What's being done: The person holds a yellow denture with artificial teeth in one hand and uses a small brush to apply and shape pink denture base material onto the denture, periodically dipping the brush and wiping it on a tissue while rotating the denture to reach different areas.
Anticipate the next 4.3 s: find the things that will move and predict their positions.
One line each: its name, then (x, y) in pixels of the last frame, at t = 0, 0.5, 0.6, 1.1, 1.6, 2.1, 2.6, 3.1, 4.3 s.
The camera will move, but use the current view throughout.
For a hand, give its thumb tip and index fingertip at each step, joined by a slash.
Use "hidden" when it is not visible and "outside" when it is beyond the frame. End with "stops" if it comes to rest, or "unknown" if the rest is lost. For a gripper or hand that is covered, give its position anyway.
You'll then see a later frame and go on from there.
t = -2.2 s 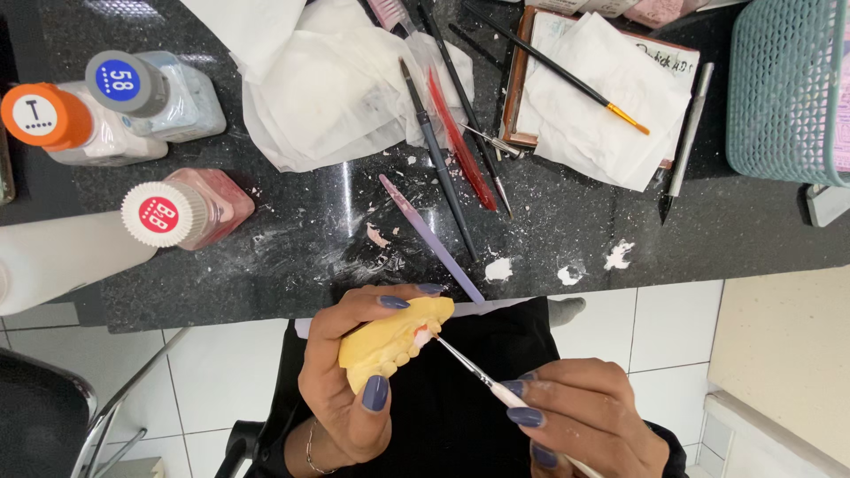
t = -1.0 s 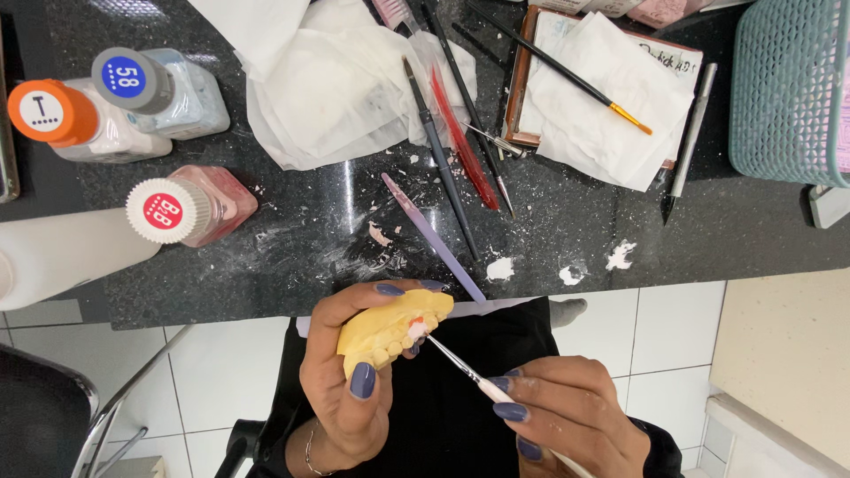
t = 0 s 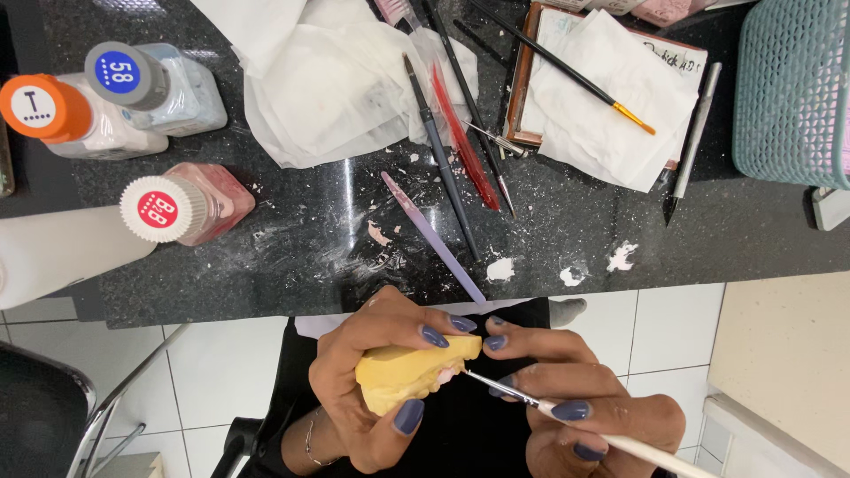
yellow dental model: (406, 370) (410, 375) (409, 377) (407, 377) (405, 376) (406, 375) (408, 366) (421, 319) (429, 334)
white-handled fine brush: (591, 428) (575, 437) (570, 441) (561, 442) (519, 443) (515, 443) (521, 441) (557, 416) (563, 422)
left hand: (416, 391)/(420, 327) (426, 392)/(426, 339) (421, 395)/(426, 341) (418, 399)/(424, 341) (420, 388)/(420, 334) (423, 386)/(419, 333) (431, 389)/(424, 324) (384, 348)/(429, 268) (404, 364)/(441, 284)
right hand: (577, 415)/(587, 395) (552, 430)/(570, 411) (556, 429)/(573, 408) (542, 427)/(567, 416) (479, 455)/(514, 445) (491, 436)/(527, 432) (499, 436)/(551, 424) (532, 404)/(534, 376) (537, 401)/(529, 379)

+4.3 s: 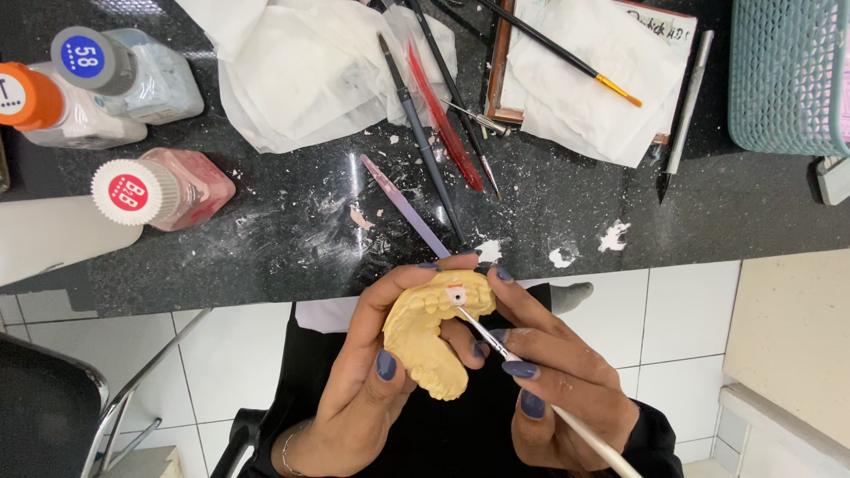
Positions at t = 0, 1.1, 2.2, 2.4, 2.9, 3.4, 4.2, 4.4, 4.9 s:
yellow dental model: (417, 319) (405, 295) (404, 335) (405, 335) (398, 285) (364, 264) (368, 293) (387, 352) (370, 387)
white-handled fine brush: (555, 406) (575, 405) (561, 428) (563, 428) (682, 264) (634, 310) (572, 368) (538, 412) (510, 428)
left hand: (389, 347)/(430, 269) (358, 317)/(407, 254) (391, 382)/(381, 279) (390, 378)/(383, 278) (332, 276)/(390, 224) (307, 259)/(369, 211) (347, 340)/(368, 269) (320, 415)/(374, 364) (353, 423)/(385, 368)
right hand: (529, 385)/(521, 363) (536, 397)/(539, 374) (550, 413)/(536, 396) (547, 413)/(532, 393) (610, 213)/(623, 189) outside (526, 352)/(525, 330) (545, 415)/(544, 401) (494, 434)/(509, 433)

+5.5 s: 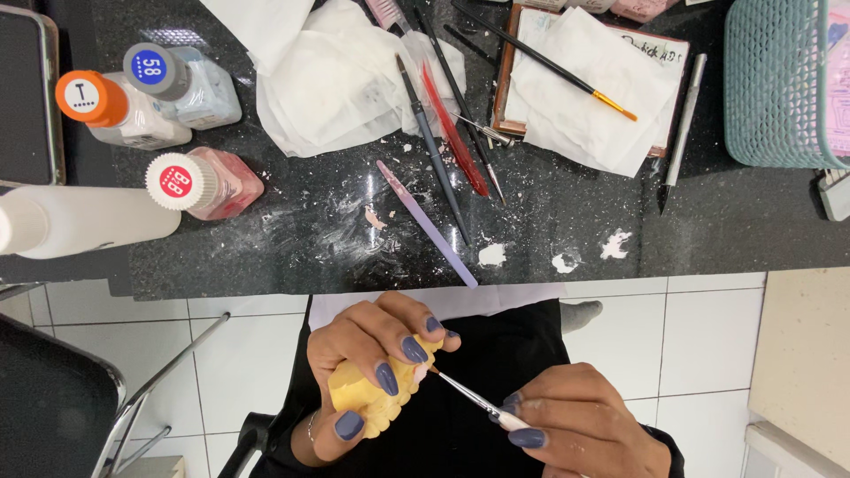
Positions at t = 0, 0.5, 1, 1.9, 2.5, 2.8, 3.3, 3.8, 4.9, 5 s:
yellow dental model: (372, 389) (371, 392) (369, 396) (369, 401) (369, 401) (367, 400) (367, 398) (366, 298) (395, 337) (396, 339)
white-handled fine brush: (518, 428) (512, 429) (516, 435) (510, 431) (507, 433) (509, 430) (509, 430) (575, 374) (658, 364) (660, 366)
left hand: (352, 415)/(387, 374) (353, 417)/(390, 378) (348, 420)/(385, 384) (367, 421)/(397, 385) (368, 418)/(397, 382) (363, 419)/(393, 384) (364, 418)/(394, 382) (315, 326)/(381, 275) (346, 353)/(419, 302) (349, 357)/(422, 306)
right hand: (517, 445)/(522, 425) (520, 444)/(528, 433) (494, 441)/(511, 435) (505, 447)/(525, 437) (496, 441)/(516, 433) (522, 453)/(517, 426) (514, 445)/(514, 428) (527, 356)/(521, 337) (628, 377)/(584, 361) (619, 379)/(579, 361)

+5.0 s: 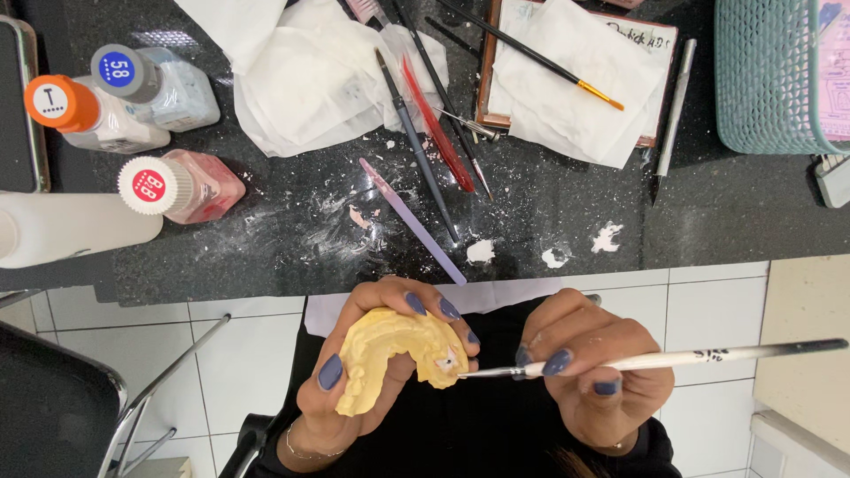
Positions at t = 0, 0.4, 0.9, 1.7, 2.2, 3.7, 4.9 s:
yellow dental model: (386, 339) (389, 340) (390, 340) (394, 336) (393, 338) (399, 321) (314, 200)
white-handled fine brush: (653, 360) (652, 372) (647, 420) (645, 429) (604, 437) (560, 421) (411, 86)
left hand: (337, 358)/(413, 304) (345, 367)/(418, 307) (348, 371)/(417, 307) (342, 365)/(420, 307) (330, 343)/(418, 305) (378, 355)/(411, 290) (293, 249)/(304, 164)
right hand: (612, 375)/(573, 356) (607, 385)/(569, 363) (606, 422)/(569, 386) (644, 440)/(604, 400) (604, 441)/(575, 413) (524, 421)/(514, 387) (453, 126)/(465, 98)

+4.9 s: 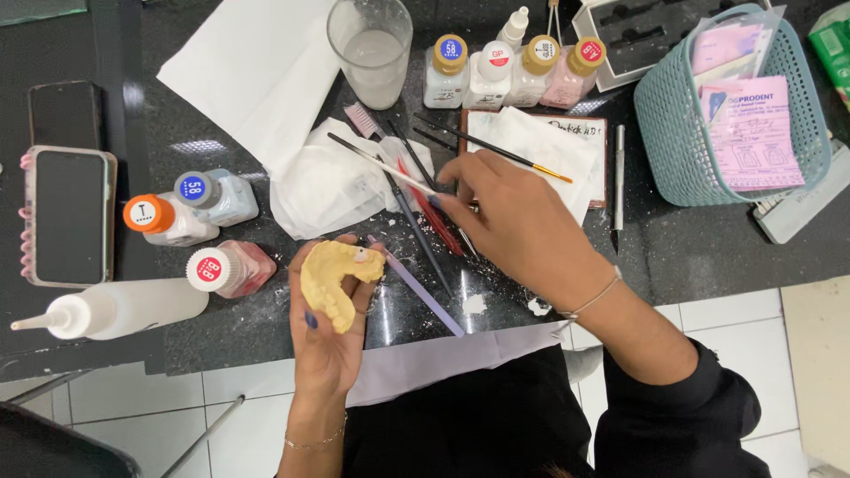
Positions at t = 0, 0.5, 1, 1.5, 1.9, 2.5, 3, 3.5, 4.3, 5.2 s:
yellow dental model: (329, 272) (275, 299) (242, 313) (319, 310) (365, 310) (358, 301) (364, 317) (368, 324) (372, 324) (375, 323)
silver metal craft knife: (619, 186) (619, 186) (619, 186) (638, 203) (685, 256) (532, 272) (522, 344) (510, 343) (497, 339) (489, 345)
left hand: (313, 315)/(321, 243) (212, 347)/(288, 268) (179, 372)/(266, 289) (293, 386)/(320, 259) (372, 383)/(365, 256) (377, 363)/(358, 265) (383, 388)/(366, 279) (397, 409)/(362, 288) (401, 410)/(362, 291) (408, 411)/(363, 293)
right hand: (443, 203)/(450, 180) (564, 160)/(565, 143) (505, 188)/(504, 166) (626, 213)/(646, 185) (704, 274)/(701, 256) (496, 288)/(498, 274) (469, 326)/(482, 312) (467, 333)/(496, 305) (453, 332)/(456, 312) (446, 336)/(451, 309)

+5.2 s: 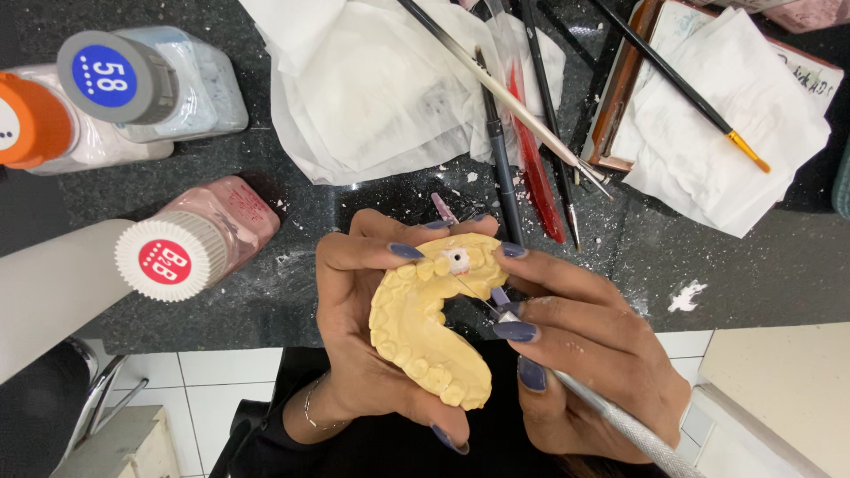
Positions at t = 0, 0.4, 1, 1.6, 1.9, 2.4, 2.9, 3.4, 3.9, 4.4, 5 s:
silver metal craft knife: (591, 398) (591, 401) (592, 403) (599, 398) (601, 395) (627, 405) (623, 375) (592, 380) (579, 382) (564, 388) (560, 394)
left hand: (454, 436)/(403, 268) (454, 437)/(404, 264) (455, 440)/(408, 265) (457, 442)/(408, 269) (460, 440)/(409, 266) (459, 433)/(408, 266) (450, 416)/(406, 250) (456, 415)/(402, 243) (457, 413)/(403, 244) (458, 419)/(402, 257) (458, 419)/(400, 257)
right hand: (518, 356)/(534, 325) (516, 355)/(535, 327) (512, 354)/(534, 328) (536, 357)/(549, 329) (537, 357)/(555, 327) (560, 360)/(595, 336) (560, 345)/(588, 325) (533, 346)/(588, 328) (510, 344)/(540, 317) (499, 345)/(527, 327) (491, 350)/(526, 332)

